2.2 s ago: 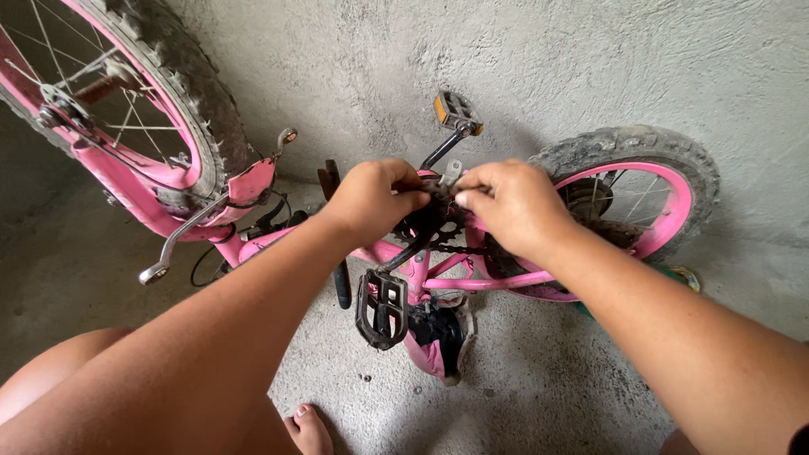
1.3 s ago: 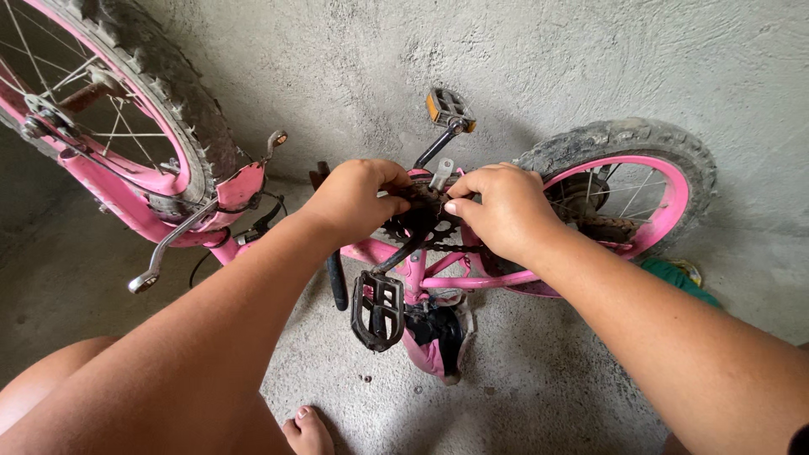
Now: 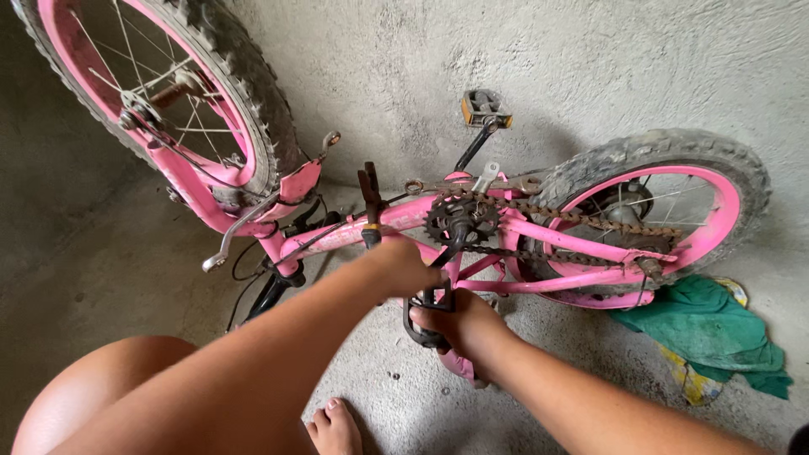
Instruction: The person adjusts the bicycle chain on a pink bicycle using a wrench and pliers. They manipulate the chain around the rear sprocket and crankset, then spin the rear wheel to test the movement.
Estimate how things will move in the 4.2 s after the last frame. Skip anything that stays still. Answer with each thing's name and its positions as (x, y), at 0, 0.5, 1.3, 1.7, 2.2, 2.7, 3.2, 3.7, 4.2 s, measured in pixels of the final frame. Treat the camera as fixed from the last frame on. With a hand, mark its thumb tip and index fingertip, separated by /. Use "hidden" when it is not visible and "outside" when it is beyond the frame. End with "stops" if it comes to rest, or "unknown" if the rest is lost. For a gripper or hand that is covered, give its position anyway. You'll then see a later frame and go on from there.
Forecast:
rusty bicycle chain: (544, 212) (544, 212) (570, 230) (571, 225) (571, 226) (571, 222) (572, 223) (570, 231) (569, 229)
black pedal and crank: (430, 313) (428, 309) (406, 303) (403, 296) (403, 297) (401, 298) (406, 302) stops
pink-rimmed rear bicycle wheel: (636, 215) (636, 215) (636, 215) (651, 225) stops
left hand: (441, 278)/(407, 282) (447, 292)/(440, 306) (419, 279)/(398, 292) (416, 274)/(396, 286) (415, 274)/(398, 283) (413, 277)/(392, 290) (415, 280)/(398, 292) (416, 289)/(396, 299) (416, 287)/(395, 297)
right hand: (415, 315)/(421, 316) (517, 280)/(515, 273) (688, 262)/(683, 248) (684, 268)/(685, 253) (685, 264)/(681, 250) (681, 261)/(673, 250) (686, 258)/(682, 247) (688, 258)/(680, 245) (679, 261)/(672, 249)

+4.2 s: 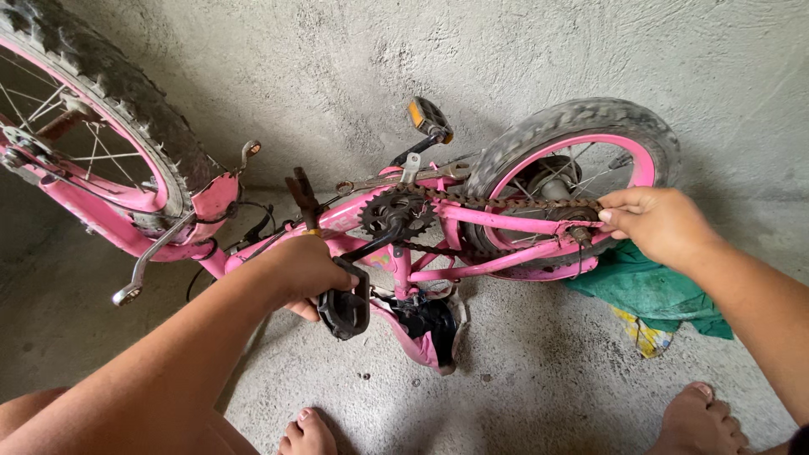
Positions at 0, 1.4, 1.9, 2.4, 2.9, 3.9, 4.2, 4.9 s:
rusty bicycle chain: (506, 203) (503, 203) (504, 201) (459, 192) (440, 189) (435, 199) (442, 204) (436, 199)
black pedal and crank: (344, 301) (345, 305) (362, 311) (378, 313) (377, 313) (377, 316) (360, 314) (383, 319)
left hand: (355, 282)/(337, 296) (359, 286)/(339, 297) (375, 290)/(357, 302) (388, 286)/(377, 299) (387, 287)/(377, 294) (388, 295)/(370, 309) (368, 293)/(358, 305) (395, 300)/(377, 314)
right hand: (605, 217)/(599, 207) (607, 206)/(601, 209) (605, 203)/(609, 197) (486, 222)/(475, 188) (455, 196)/(457, 189) (448, 209)/(448, 207) (452, 213)/(454, 210) (442, 208)/(446, 197)

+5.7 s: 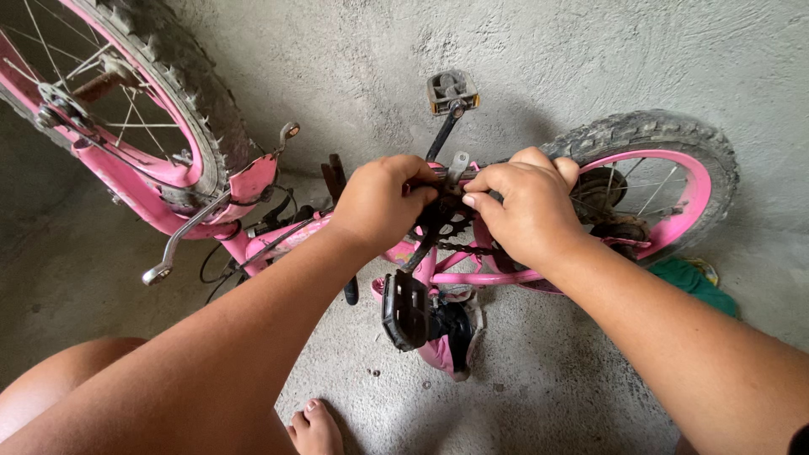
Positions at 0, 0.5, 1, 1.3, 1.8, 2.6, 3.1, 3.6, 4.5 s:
rusty bicycle chain: (455, 191) (456, 190) (456, 191) (459, 191) (529, 213) (548, 203) stops
black pedal and crank: (404, 310) (404, 310) (404, 310) (404, 310) (421, 313) (429, 300) (413, 300) (464, 305) (479, 302)
left hand: (431, 196)/(430, 178) (439, 193)/(428, 181) (433, 192)/(425, 183) (433, 195)/(422, 185) (433, 199)/(422, 186) (449, 309)/(438, 316) (433, 308)/(401, 294) (481, 319)/(456, 300) (494, 315)/(471, 292)
right hand: (467, 203)/(471, 193) (471, 198)/(474, 191) (476, 203)/(474, 190) (476, 203)/(478, 198) (446, 281)/(448, 268) (722, 172)/(784, 106) (685, 209)/(748, 160) (621, 179)/(643, 109) (699, 122)/(775, 102)

